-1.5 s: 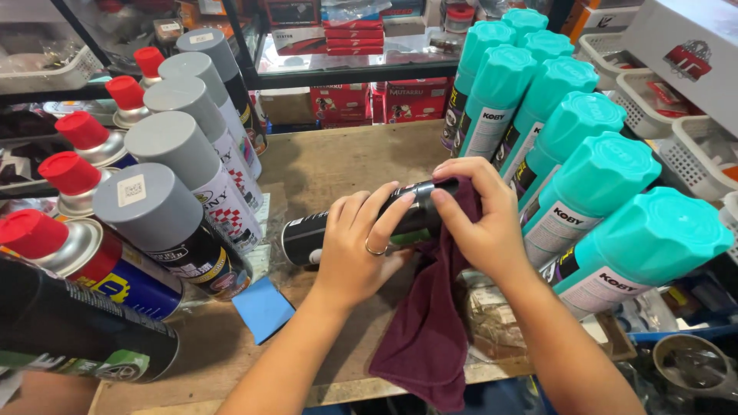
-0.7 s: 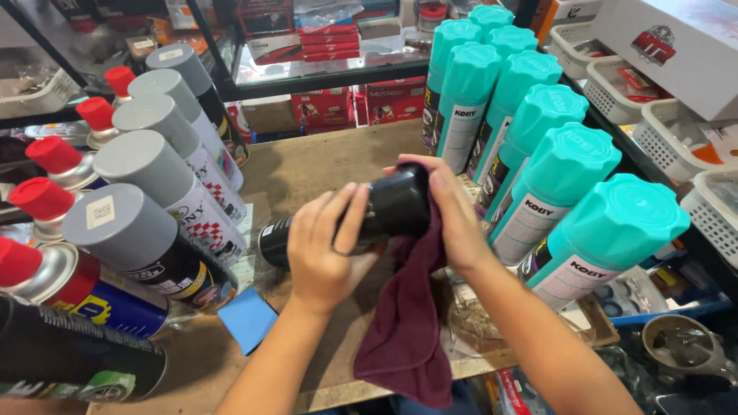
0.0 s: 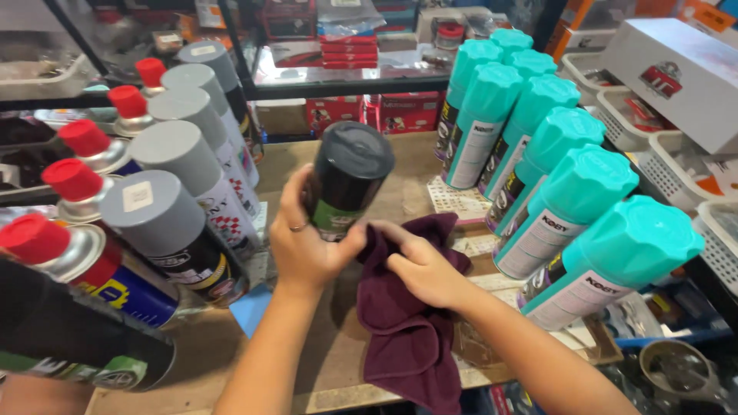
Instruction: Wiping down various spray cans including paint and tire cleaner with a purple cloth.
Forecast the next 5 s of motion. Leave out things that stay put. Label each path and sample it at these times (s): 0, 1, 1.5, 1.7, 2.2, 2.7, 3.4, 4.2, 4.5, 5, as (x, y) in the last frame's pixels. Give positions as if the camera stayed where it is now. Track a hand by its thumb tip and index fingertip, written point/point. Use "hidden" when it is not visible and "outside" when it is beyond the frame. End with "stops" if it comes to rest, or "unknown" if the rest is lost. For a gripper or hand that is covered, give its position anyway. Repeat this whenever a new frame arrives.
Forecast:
black tire foam cleaner can: (344, 187) (362, 268) (375, 279) (373, 280) (376, 246) (351, 228) (361, 237) (342, 186) (341, 190) (321, 216)
purple cloth: (409, 309) (415, 304) (417, 309) (416, 306) (422, 295) (423, 312) (414, 304) (409, 298) (401, 296) (363, 269)
left hand: (367, 228)/(305, 172) (386, 226)/(384, 218) (394, 239)/(393, 231) (394, 239)/(398, 237) (404, 271)/(395, 195) (378, 248)/(400, 207) (401, 256)/(373, 188) (369, 217)/(316, 176) (356, 218)/(340, 182) (293, 211)/(324, 188)
right hand: (399, 267)/(364, 225) (435, 190)/(451, 179) (458, 179)/(435, 179) (446, 193)/(416, 175) (438, 237)/(435, 183) (400, 234)/(416, 199) (447, 263)/(448, 280) (363, 294)/(357, 229) (344, 310)/(333, 251) (301, 224)/(293, 165)

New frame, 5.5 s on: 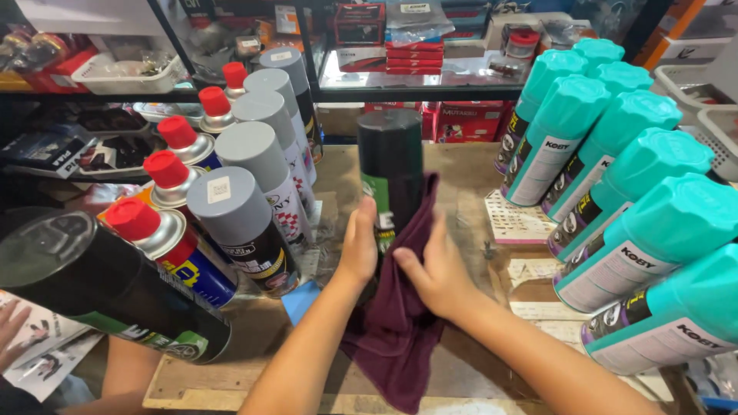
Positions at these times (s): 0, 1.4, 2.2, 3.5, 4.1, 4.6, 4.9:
black tire foam cleaner can: (390, 196) (450, 193) (382, 196) (428, 209) (420, 209) (424, 218) (428, 225)
purple cloth: (398, 305) (437, 281) (414, 301) (434, 292) (431, 291) (430, 293) (447, 286)
left hand: (373, 200)/(396, 206) (446, 242)/(430, 187) (363, 181)/(395, 189) (397, 219)/(422, 210) (403, 216)/(423, 209) (398, 219)/(422, 211) (408, 206)/(430, 196)
right hand: (394, 255)/(432, 204) (481, 192)/(527, 128) (365, 290)/(354, 246) (392, 290)/(374, 240) (385, 291)/(368, 240) (408, 268)/(385, 230) (439, 219)/(440, 165)

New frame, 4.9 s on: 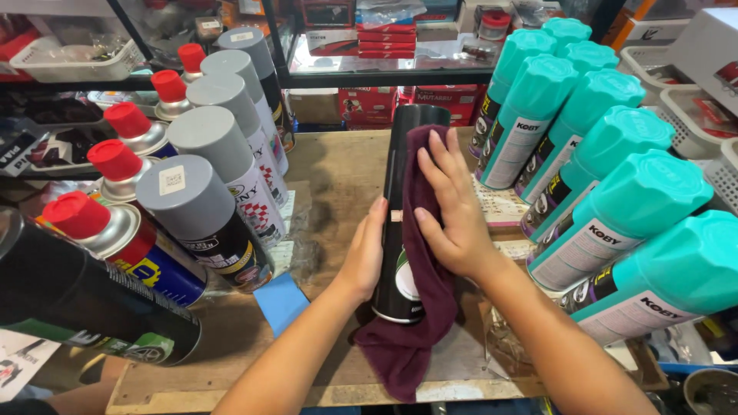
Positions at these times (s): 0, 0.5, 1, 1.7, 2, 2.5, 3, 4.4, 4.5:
black tire foam cleaner can: (406, 214) (356, 184) (433, 201) (364, 184) (355, 181) (382, 230) (346, 180) (399, 183) (396, 180)
purple cloth: (424, 277) (399, 282) (432, 281) (416, 285) (408, 291) (406, 295) (402, 297) (415, 313) (411, 312)
left hand: (385, 195)/(408, 185) (328, 179)/(358, 188) (363, 200)/(394, 181) (323, 190)/(368, 177) (318, 186)/(366, 170) (335, 225)/(342, 203) (308, 175)/(343, 163) (366, 189)/(379, 175) (358, 184)/(368, 171)
right hand: (416, 208)/(417, 153) (351, 279)/(336, 229) (455, 196)/(487, 142) (430, 197)/(451, 142) (416, 202)/(398, 184) (382, 277)/(433, 183) (386, 258)/(421, 216) (388, 260)/(421, 180) (382, 268)/(421, 178)

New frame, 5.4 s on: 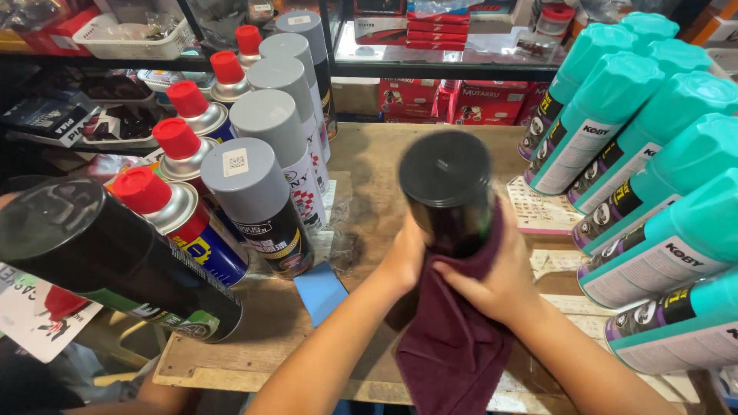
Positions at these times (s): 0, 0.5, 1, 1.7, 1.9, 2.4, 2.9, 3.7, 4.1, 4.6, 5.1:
black tire foam cleaner can: (450, 207) (404, 189) (520, 211) (546, 209) (518, 188) (508, 177) (452, 168) (438, 165) (518, 210) (398, 206) (425, 174)
purple cloth: (452, 323) (450, 311) (467, 310) (512, 288) (517, 270) (496, 245) (459, 274) (449, 291) (496, 291) (479, 281) (472, 297)
left hand: (415, 203)/(441, 204) (378, 198)/(397, 183) (446, 214)/(470, 200) (465, 228)/(471, 199) (470, 235)/(471, 198) (452, 229)/(455, 208) (428, 214)/(427, 192) (452, 198)/(421, 166) (437, 233)/(469, 211) (347, 207)/(357, 179) (423, 187)/(413, 188)
right hand: (432, 277)/(492, 190) (412, 272)/(444, 200) (476, 254)/(555, 189) (554, 214)/(611, 158) (525, 190)/(548, 168) (491, 170)/(524, 98) (437, 220)/(482, 156) (443, 250)/(482, 179) (526, 250)/(581, 169) (453, 287)/(468, 202) (449, 275)/(468, 219)

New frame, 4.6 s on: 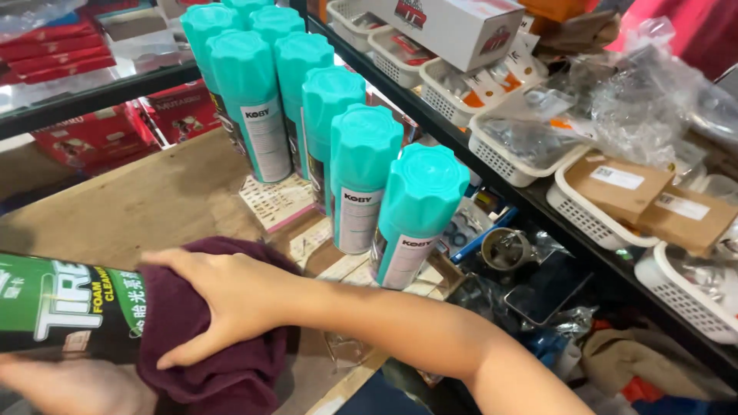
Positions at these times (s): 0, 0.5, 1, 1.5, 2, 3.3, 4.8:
black tire foam cleaner can: (75, 309) (91, 250) (67, 272) outside outside outside outside
purple cloth: (213, 329) (227, 341) (231, 363) (231, 381) (207, 376) (221, 409) (232, 393)
left hand: (2, 351)/(18, 298) (112, 260)/(124, 256) (55, 277)/(68, 265) (74, 347)/(38, 316) outside outside outside
right hand: (177, 362)/(157, 256) (177, 345)/(184, 264) (200, 314)/(182, 311) (187, 359)/(175, 327) outside outside outside

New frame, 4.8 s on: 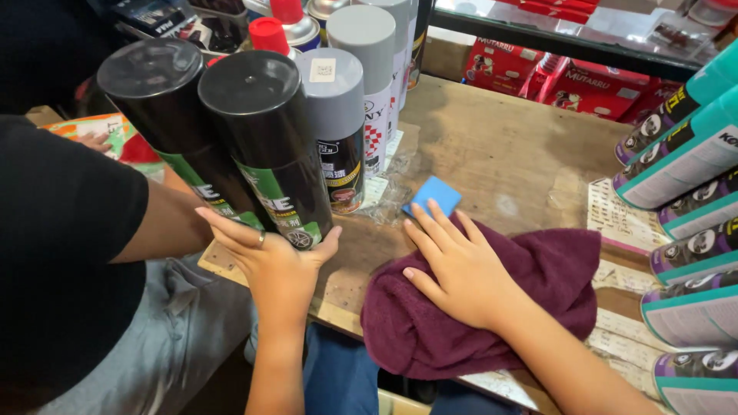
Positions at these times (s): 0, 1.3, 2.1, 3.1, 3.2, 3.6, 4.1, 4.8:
purple cloth: (484, 300) (506, 278) (482, 211) (553, 227) (544, 233) (558, 276) (582, 210) (618, 193)
teal Koby spray can: (686, 156) (686, 156) outside (564, 100) (551, 118) (531, 123) (556, 131) (572, 140)
right hand: (409, 272)/(410, 219) (524, 204)/(571, 159) (461, 193)/(487, 158) (484, 220)/(486, 208) (477, 236)/(489, 223) (510, 318)/(483, 299) (600, 148)/(612, 130) (647, 130)/(690, 109)

